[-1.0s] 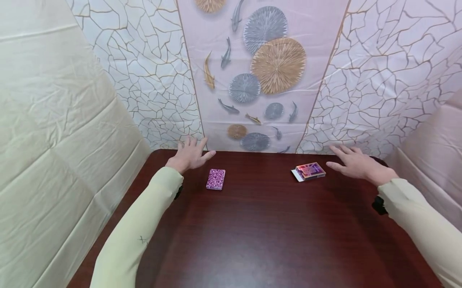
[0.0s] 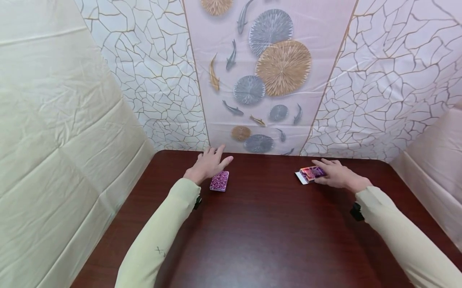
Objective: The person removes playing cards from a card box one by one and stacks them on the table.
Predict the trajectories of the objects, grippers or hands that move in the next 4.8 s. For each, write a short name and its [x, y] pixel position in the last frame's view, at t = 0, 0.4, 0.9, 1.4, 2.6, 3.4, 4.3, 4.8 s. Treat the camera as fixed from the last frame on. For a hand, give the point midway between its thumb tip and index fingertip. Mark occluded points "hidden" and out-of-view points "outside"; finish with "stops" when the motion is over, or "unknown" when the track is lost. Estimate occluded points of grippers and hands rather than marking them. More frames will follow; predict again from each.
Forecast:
colorful playing card box: [313, 174] [313, 174] [310, 175] [309, 175] [310, 174] [302, 176] [288, 181] [284, 182]
left hand: [233, 150] [240, 152] [251, 157] [256, 163] [269, 166] [278, 168] [276, 176] [276, 182]
right hand: [317, 170] [313, 173] [310, 173] [309, 174] [310, 174] [302, 176] [287, 181] [282, 182]

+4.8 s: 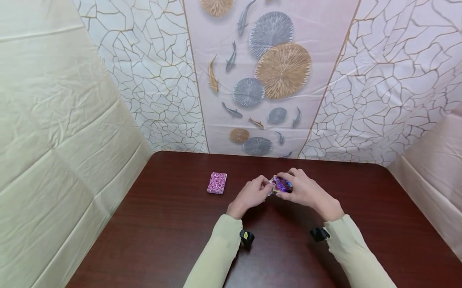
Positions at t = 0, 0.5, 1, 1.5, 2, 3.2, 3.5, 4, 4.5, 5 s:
pink patterned playing card: hidden hidden hidden hidden hidden [269, 186] [269, 185] [268, 184] [266, 183] [258, 179]
left hand: [275, 185] [273, 185] [272, 183] [273, 185] [272, 188] [271, 188] [270, 188] [267, 185] [258, 183] [250, 177]

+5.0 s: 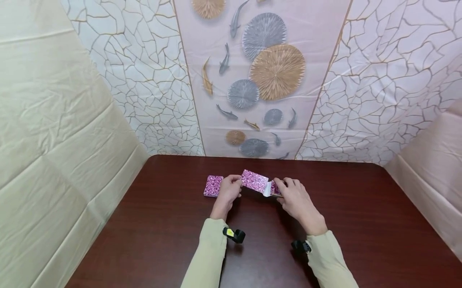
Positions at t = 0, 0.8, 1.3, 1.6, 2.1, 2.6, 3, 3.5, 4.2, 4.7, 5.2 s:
pink patterned playing card: [254, 181] [233, 176] [222, 174] [218, 175] [215, 179] [215, 183] stops
left hand: [247, 179] [225, 171] [217, 165] [214, 165] [213, 167] [215, 171] [215, 173] [214, 174] [212, 176] [212, 179] [223, 172]

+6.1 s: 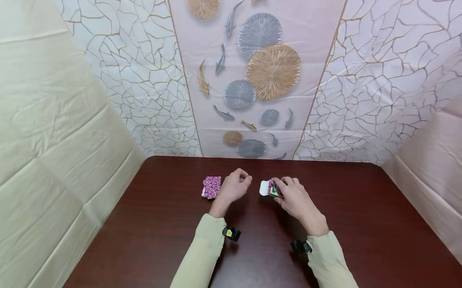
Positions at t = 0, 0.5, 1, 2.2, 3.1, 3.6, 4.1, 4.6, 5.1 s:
pink patterned playing card: hidden hidden hidden hidden [262, 187] [259, 184] [251, 180] [242, 178] [235, 180]
left hand: [255, 178] [265, 183] [267, 184] [268, 189] [262, 184] [256, 181] [245, 177] [237, 175] [230, 176]

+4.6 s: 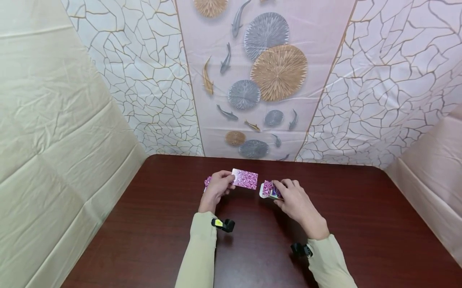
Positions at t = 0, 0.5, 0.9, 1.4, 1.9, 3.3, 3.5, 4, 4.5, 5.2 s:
pink patterned playing card: [245, 178] [237, 181] [234, 181] [231, 180] [227, 176] [214, 185] stops
left hand: [239, 176] [232, 177] [229, 177] [226, 176] [222, 170] [218, 173] [218, 174] [218, 175] [220, 169] [231, 170]

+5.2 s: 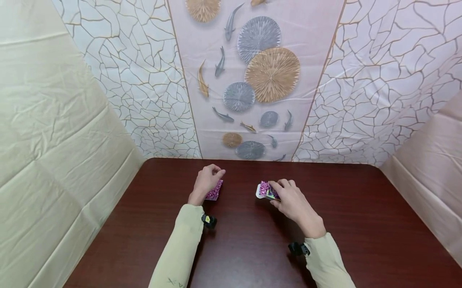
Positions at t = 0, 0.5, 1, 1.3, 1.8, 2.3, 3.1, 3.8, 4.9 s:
left hand: [227, 171] [239, 172] [252, 176] [260, 179] [263, 183] [267, 187] [266, 187] [262, 186] [250, 182]

